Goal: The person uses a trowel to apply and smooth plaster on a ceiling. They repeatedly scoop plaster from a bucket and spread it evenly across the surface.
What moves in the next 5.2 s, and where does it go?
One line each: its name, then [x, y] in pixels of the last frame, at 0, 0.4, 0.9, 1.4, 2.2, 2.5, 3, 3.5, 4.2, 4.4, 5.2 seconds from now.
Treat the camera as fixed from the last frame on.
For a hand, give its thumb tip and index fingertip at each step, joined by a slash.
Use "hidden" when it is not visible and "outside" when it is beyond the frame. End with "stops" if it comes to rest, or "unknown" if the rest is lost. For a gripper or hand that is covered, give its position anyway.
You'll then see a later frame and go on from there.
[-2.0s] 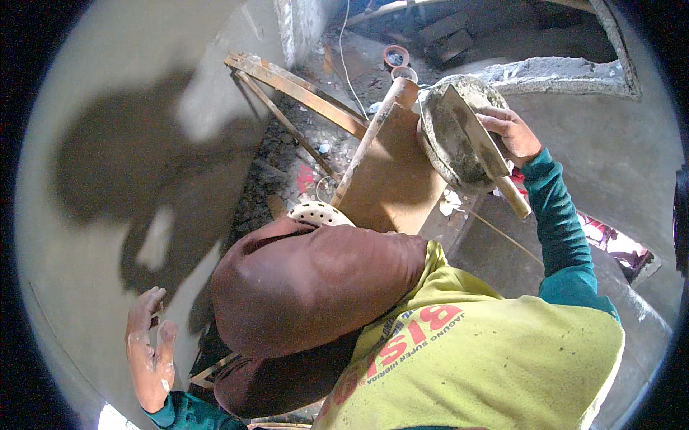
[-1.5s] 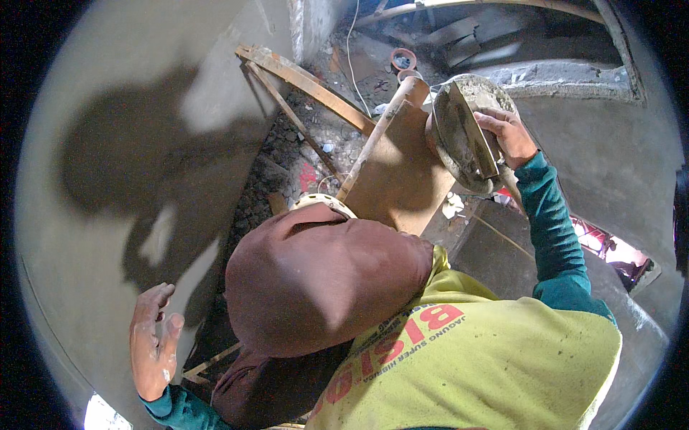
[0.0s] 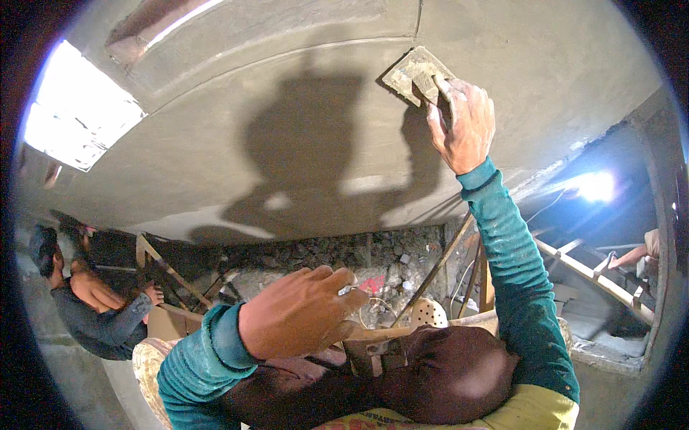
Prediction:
rectangular plastering trowel with wooden handle: [422, 80] [412, 89] [431, 67] [431, 105] [426, 70] [404, 97] [406, 70] [427, 59] [358, 71] [310, 117] [310, 196]
left hand: [348, 327]/[357, 303] [344, 327]/[354, 301] [348, 344]/[355, 298] [354, 337]/[355, 301] [353, 338]/[357, 305] [356, 338]/[359, 304] [352, 351]/[358, 310] [344, 360]/[353, 325] [360, 352]/[371, 315] [363, 350]/[368, 319] [349, 356]/[355, 327]
right hand: [435, 107]/[438, 77] [426, 116]/[426, 87] [453, 95]/[429, 57] [444, 127]/[417, 97] [449, 102]/[414, 66] [414, 120]/[385, 95] [412, 101]/[384, 70] [440, 98]/[428, 57] [384, 106]/[366, 68] [329, 138]/[310, 117] [333, 204]/[322, 186]

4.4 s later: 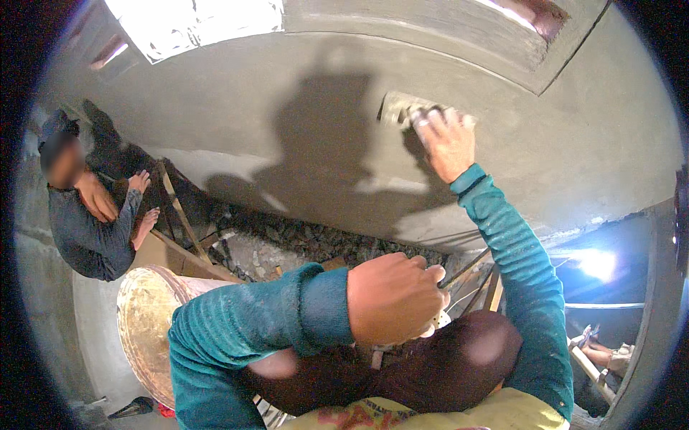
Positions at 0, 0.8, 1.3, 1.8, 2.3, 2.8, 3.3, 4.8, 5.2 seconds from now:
rectangular plastering trowel with wooden handle: [418, 113] [380, 182] [474, 222] [550, 177] [564, 82] outside hidden [564, 40] [562, 34]
left hand: [422, 331]/[432, 302] [410, 333]/[420, 307] [426, 300]/[426, 273] [475, 240]/[478, 217] [531, 88]/[552, 95] unknown
right hand: [425, 138]/[419, 114] [399, 197]/[395, 178] [482, 220]/[477, 210] [556, 184]/[549, 162] [597, 96]/[555, 49] [641, 98]/[616, 70] unknown

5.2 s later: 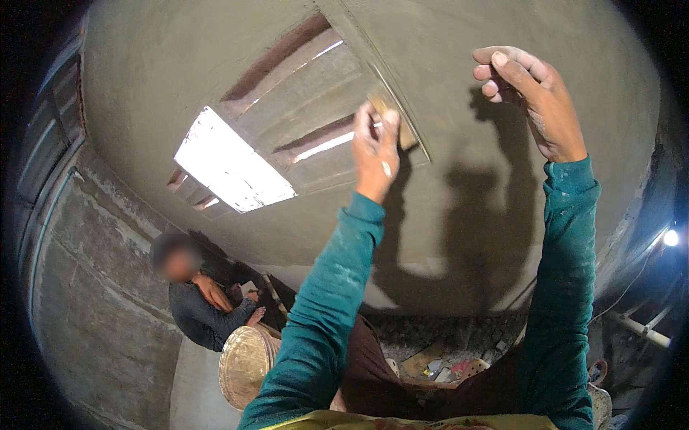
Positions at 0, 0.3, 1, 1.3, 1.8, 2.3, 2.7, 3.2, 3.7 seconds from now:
rectangular plastering trowel with wooden handle: [396, 114] [357, 44] [377, 64] [414, 117] [412, 161] [415, 146] [416, 135] [409, 119] [366, 65]
left hand: [398, 112]/[387, 109] [353, 37]/[350, 37] [372, 56]/[369, 54] [410, 113]/[402, 111] [413, 163]/[401, 154] [414, 149]/[406, 142] [415, 135]/[409, 131] [405, 118]/[400, 111] [352, 31]/[334, 23]

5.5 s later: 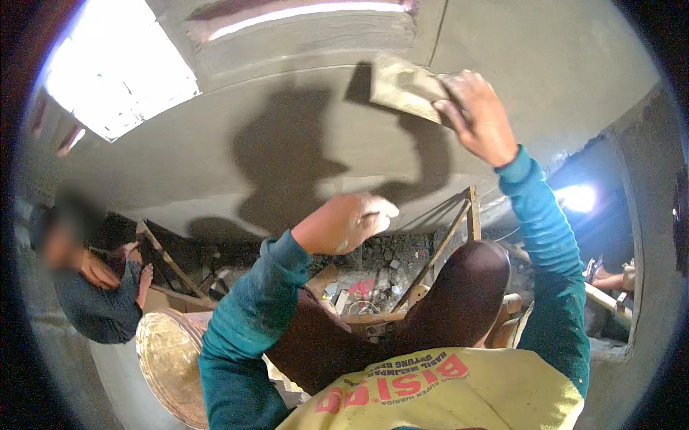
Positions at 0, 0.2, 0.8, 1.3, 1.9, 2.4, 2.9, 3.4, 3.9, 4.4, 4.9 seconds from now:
rectangular plastering trowel with wooden handle: [418, 90] [386, 93] [371, 85] [373, 82] [365, 80] [357, 81] [355, 88] [373, 85] [368, 85] [316, 105] [368, 87]
left hand: [384, 221]/[391, 211] [364, 253]/[367, 240] [352, 252]/[358, 235] stops
right hand: [449, 107]/[440, 79] [421, 114]/[401, 83] [395, 108]/[383, 75] [390, 99]/[381, 72] [386, 94]/[376, 70] [374, 94]/[362, 70] [374, 103]/[359, 77] [393, 97]/[382, 70] [391, 96]/[379, 70] [348, 114]/[327, 89] [394, 101]/[381, 70]

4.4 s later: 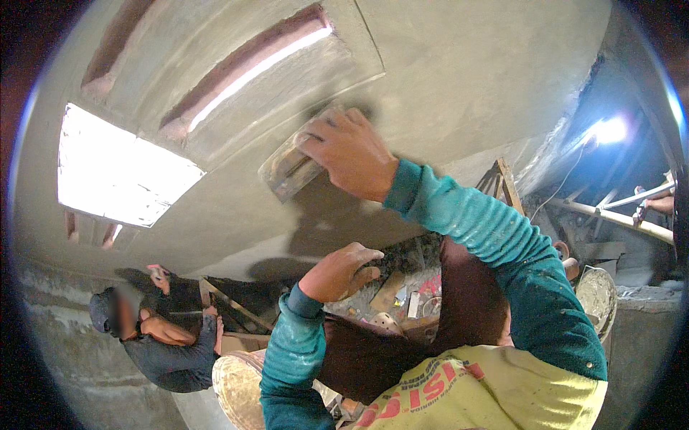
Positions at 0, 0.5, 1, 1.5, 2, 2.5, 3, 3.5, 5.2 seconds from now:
rectangular plastering trowel with wooden handle: [301, 156] [340, 120] [311, 135] [366, 74] [421, 112] [362, 106] [346, 107] [333, 62] [344, 53]
left hand: [378, 275]/[381, 255] [382, 274]/[384, 255] [379, 276]/[380, 258] [376, 277]/[378, 259] [409, 187]/[401, 167] [387, 159]/[381, 149] [357, 122]/[345, 102] [346, 81]/[325, 53] [356, 71]/[333, 49]
right hand: [334, 152]/[306, 137] [370, 123]/[345, 99] [336, 137]/[315, 123] [376, 93]/[367, 69] [429, 128]/[418, 114] [378, 133]/[396, 113] [387, 170]/[378, 143] [410, 252]/[412, 241] [422, 267]/[423, 256]

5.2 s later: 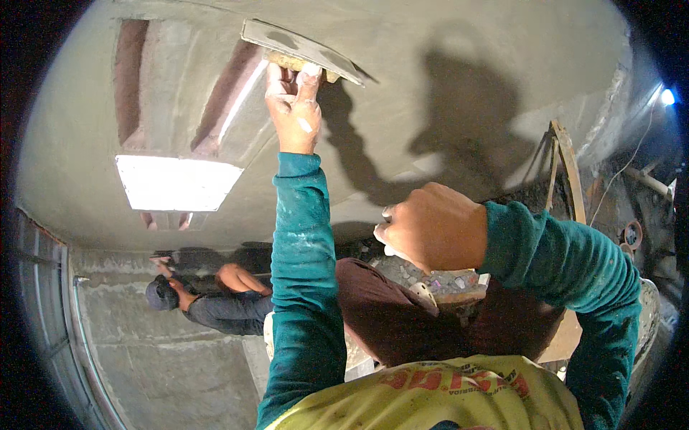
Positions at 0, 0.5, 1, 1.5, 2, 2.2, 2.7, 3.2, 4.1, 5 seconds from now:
rectangular plastering trowel with wooden handle: [301, 54] [302, 48] [218, 40] [296, 56] [301, 50] [297, 51] [300, 53] [297, 45] [291, 57] [254, 35]
left hand: [314, 68]/[293, 51] [313, 62]/[298, 52] [235, 53]/[225, 43] [310, 70]/[293, 50] [315, 63]/[294, 42] [320, 69]/[297, 47] [327, 67]/[312, 61] [322, 56]/[307, 53] [317, 70]/[301, 54] [279, 48]/[266, 37]
right hand: [399, 250]/[406, 238] [401, 240]/[411, 229] [404, 239]/[412, 225] [404, 241]/[415, 226] [403, 239]/[414, 225] [402, 240]/[413, 225] [403, 239]/[414, 228] [406, 240]/[414, 228] [407, 237]/[417, 221] [407, 236]/[419, 220]

